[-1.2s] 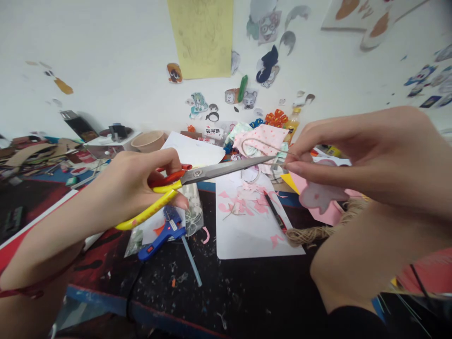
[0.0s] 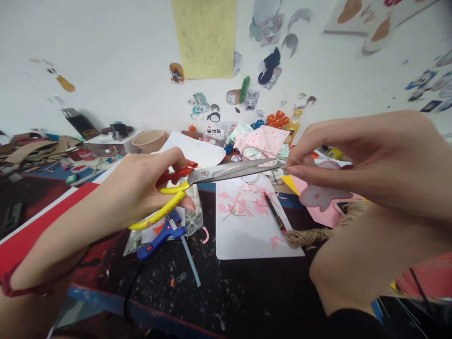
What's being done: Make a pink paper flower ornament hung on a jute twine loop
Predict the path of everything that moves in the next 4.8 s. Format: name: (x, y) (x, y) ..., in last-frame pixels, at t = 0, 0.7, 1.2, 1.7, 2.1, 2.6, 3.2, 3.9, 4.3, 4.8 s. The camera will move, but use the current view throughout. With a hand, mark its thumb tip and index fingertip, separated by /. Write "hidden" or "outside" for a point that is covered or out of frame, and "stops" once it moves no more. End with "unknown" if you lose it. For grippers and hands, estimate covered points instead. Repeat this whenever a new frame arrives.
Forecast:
scissors with red and yellow handles: (203, 175) (206, 177) (204, 176) (198, 141) (225, 110) (232, 29) (228, 33) (187, 25) (197, 51) hidden
pink paper flower with twine loop: (322, 191) (326, 193) (327, 192) (321, 179) (326, 172) (324, 149) (253, 151) (250, 149) (265, 146) (296, 148)
left hand: (200, 202)/(182, 175) (199, 200)/(182, 184) (200, 201)/(177, 186) (199, 150)/(199, 160) (237, 108)/(239, 141) (288, 58)/(250, 72) (281, 64)/(234, 75) (250, 60)/(207, 67) (239, 83)/(211, 87) unknown
right hand: (289, 170)/(297, 175) (290, 170)/(298, 173) (292, 170)/(304, 174) (293, 154)/(300, 162) (293, 142)/(294, 147) (308, 116)/(309, 117) (258, 139)/(260, 127) (255, 124)/(258, 104) (262, 109)/(265, 89) (277, 118)/(306, 84)

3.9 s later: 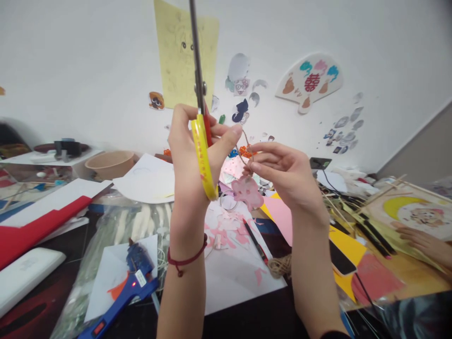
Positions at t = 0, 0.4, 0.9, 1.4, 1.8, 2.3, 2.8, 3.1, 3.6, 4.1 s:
scissors with red and yellow handles: (201, 92) (200, 105) (209, 52) (191, 171) (193, 203) (198, 211) (197, 211) (195, 212) (195, 215) (194, 218)
pink paper flower with twine loop: (246, 191) (258, 187) (283, 191) (300, 212) (296, 216) (296, 220) (298, 220) (299, 221) stops
left hand: (249, 124)/(212, 122) (234, 134)/(209, 133) (251, 56)/(198, 90) (202, 210)/(166, 157) (197, 237)/(167, 197) (205, 240)/(175, 209) (198, 239)/(171, 212) (192, 234)/(162, 222) (193, 239)/(160, 225) (192, 241)/(163, 224)
right hand: (248, 168)/(248, 151) (255, 158)/(254, 141) (268, 167)/(285, 143) (285, 195)/(297, 165) (281, 209)/(292, 176) (281, 211)/(295, 180) (285, 209)/(297, 179) (286, 209)/(299, 180) (285, 211)/(299, 183) (286, 212)/(289, 183)

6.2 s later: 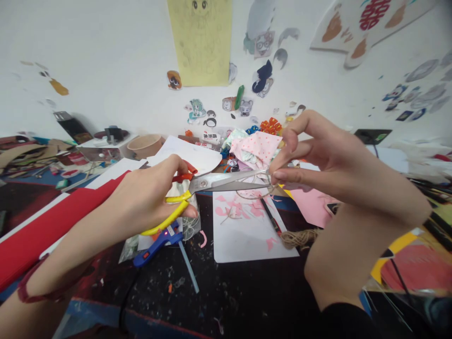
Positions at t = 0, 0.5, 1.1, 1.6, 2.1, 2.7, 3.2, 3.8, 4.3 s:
scissors with red and yellow handles: (202, 184) (201, 181) (201, 188) (201, 189) (222, 108) (314, 33) (277, 68) (265, 71) (231, 62)
pink paper flower with twine loop: (291, 186) hidden hidden hidden (297, 169) (306, 139) (284, 145) (256, 161) (276, 146)
left hand: (195, 201)/(182, 177) (196, 199)/(177, 183) (192, 206)/(176, 195) (194, 207)/(176, 198) (232, 127)/(213, 137) (337, 75)/(287, 83) (303, 98)/(262, 103) (290, 98)/(254, 104) (248, 71)/(240, 94)
right hand: (275, 177)/(291, 154) (273, 179)/(286, 159) (270, 185)/(281, 166) (270, 186)/(281, 165) (292, 139)/(303, 116) (332, 101)/(320, 93) (294, 112)/(288, 124) (274, 136)/(273, 131) (292, 118)/(298, 117)

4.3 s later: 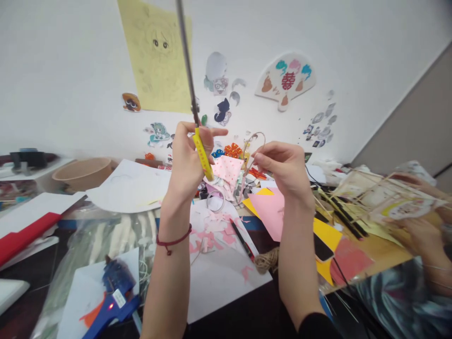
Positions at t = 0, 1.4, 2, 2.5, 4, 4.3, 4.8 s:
scissors with red and yellow handles: (195, 111) (231, 133) (236, 135) (257, 143) (240, 132) (228, 125) (204, 119)
pink paper flower with twine loop: (242, 181) (232, 186) (235, 192) (269, 173) (242, 185) (240, 182) (229, 174)
left hand: (212, 123)/(205, 135) (248, 156)/(225, 149) (252, 158)/(230, 152) (269, 163)/(245, 149) (260, 160)/(239, 146) (261, 146)/(231, 140) (245, 130)/(214, 134)
right hand: (252, 158)/(256, 156) (242, 149)/(241, 147) (247, 146)/(253, 151) (315, 123)/(308, 137) (266, 134)/(265, 141) (258, 145)/(258, 143) (234, 166)/(237, 161)

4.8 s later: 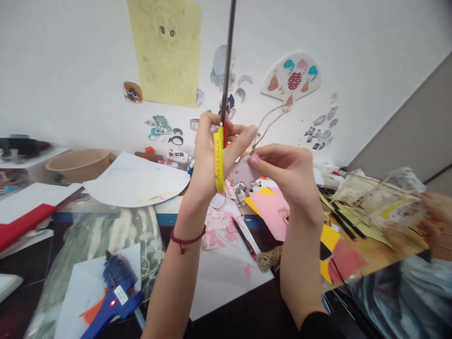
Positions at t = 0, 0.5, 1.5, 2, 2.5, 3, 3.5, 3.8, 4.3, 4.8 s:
scissors with red and yellow handles: (224, 111) (224, 113) (224, 114) (216, 110) (209, 108) (207, 110) (206, 110) (213, 110) (232, 115) (249, 172)
pink paper flower with twine loop: (244, 170) (239, 172) (245, 168) (246, 168) (237, 169) (239, 168) (249, 161) (236, 166) (249, 175) (243, 236)
left hand: (269, 125)/(230, 128) (265, 140)/(227, 132) (268, 137)/(232, 132) (258, 135)/(232, 129) (251, 134)/(229, 123) (249, 137)/(226, 126) (248, 131)/(221, 133) (249, 138)/(226, 131) (266, 146)/(240, 133) (251, 203)/(236, 187)
right hand: (248, 163)/(250, 158) (243, 170)/(246, 159) (255, 148)/(258, 150) (277, 139)/(267, 161) (245, 164)/(234, 158) (238, 168)/(241, 163) (247, 160)/(252, 156) (241, 159)/(245, 154) (255, 153)/(252, 158) (249, 210)/(241, 207)

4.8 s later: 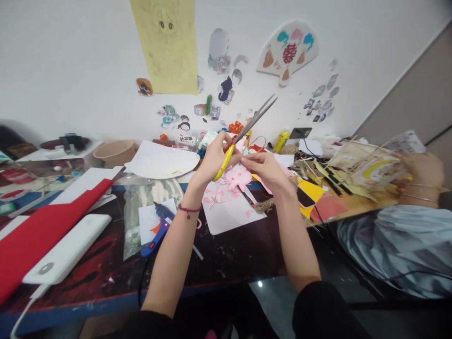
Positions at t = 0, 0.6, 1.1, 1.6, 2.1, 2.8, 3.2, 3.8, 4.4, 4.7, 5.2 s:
scissors with red and yellow handles: (239, 137) (215, 183) (220, 192) stops
pink paper flower with twine loop: (239, 177) (244, 204) (251, 203) (247, 208) (240, 216) (241, 219) (240, 218) (250, 209) (251, 211) stops
white fan-shaped paper: (162, 160) (162, 160) (162, 160) (162, 160) (162, 160) (162, 160) (162, 160) (162, 160) (168, 155) (173, 150) (170, 157)
left hand: (242, 157)/(232, 148) (220, 192)/(209, 184) (228, 188)/(227, 187) (248, 206)/(247, 206) (243, 216)/(243, 215) (241, 219)/(239, 218) (242, 219)/(241, 218) (193, 164)/(188, 161) (183, 168)/(180, 162) (175, 152)/(171, 148) (189, 171)/(185, 163)
right hand: (241, 160)/(238, 162) (249, 192)/(250, 194) (264, 196)/(266, 204) (253, 206)/(254, 211) (246, 220)/(244, 206) (246, 219)/(241, 211) (247, 218)/(242, 217) (256, 205)/(255, 205) (256, 208)/(255, 209) stops

